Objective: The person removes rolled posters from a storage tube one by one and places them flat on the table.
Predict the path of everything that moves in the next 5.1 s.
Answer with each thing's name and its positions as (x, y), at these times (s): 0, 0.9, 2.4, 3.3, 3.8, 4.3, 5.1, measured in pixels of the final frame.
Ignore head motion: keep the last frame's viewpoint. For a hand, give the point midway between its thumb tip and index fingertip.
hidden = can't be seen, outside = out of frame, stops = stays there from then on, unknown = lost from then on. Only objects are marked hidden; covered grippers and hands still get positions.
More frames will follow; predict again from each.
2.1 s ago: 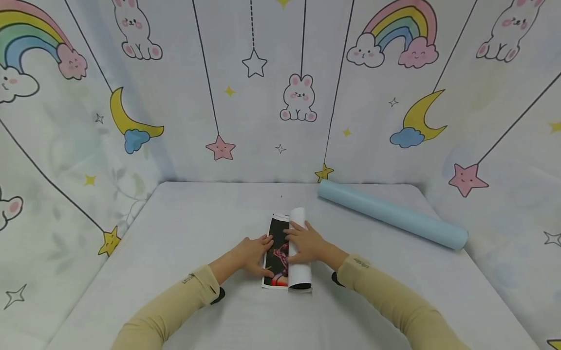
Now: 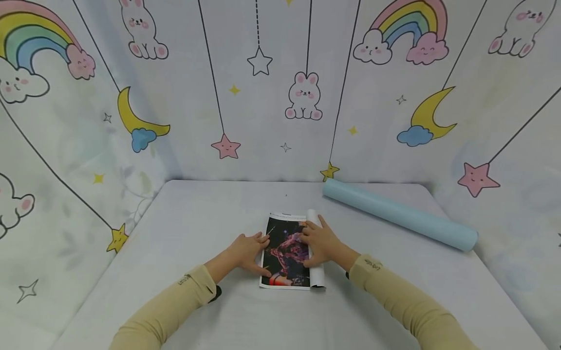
poster with two dark photo prints: (293, 250) (297, 250) (306, 250) stops
left hand: (271, 259) (264, 258) (260, 258) (258, 259) (257, 259) (258, 259) (264, 255)
right hand: (303, 253) (322, 252) (352, 250) unknown

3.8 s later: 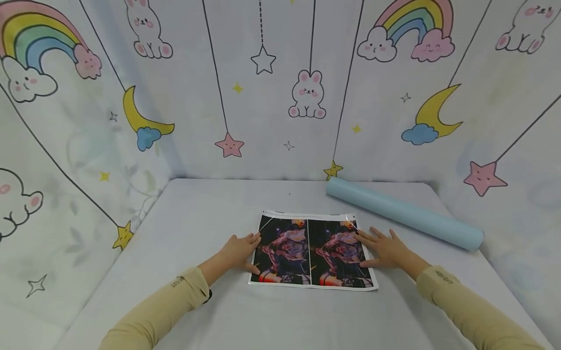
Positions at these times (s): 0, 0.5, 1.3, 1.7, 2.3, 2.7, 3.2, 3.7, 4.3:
poster with two dark photo prints: (310, 250) (310, 250) (309, 248) (308, 250) (305, 246) (304, 244) (304, 239) (303, 240) (305, 245)
left hand: (260, 257) (261, 257) (267, 253) (274, 250) (289, 252) (289, 259) (286, 265) (282, 263) (281, 267)
right hand: (360, 250) (361, 251) (358, 255) (354, 264) (348, 273) (340, 275) (335, 277) (328, 269) (331, 241)

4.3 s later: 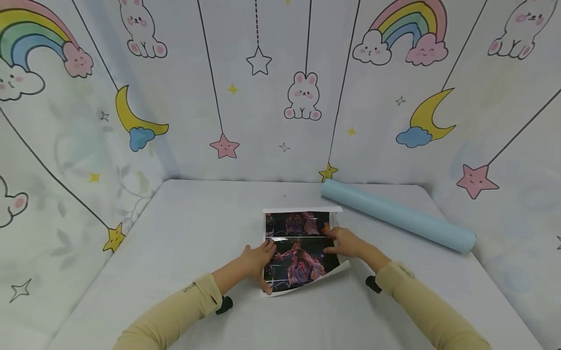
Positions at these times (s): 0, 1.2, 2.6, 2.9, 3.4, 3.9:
right hand: (326, 243) (328, 227) stops

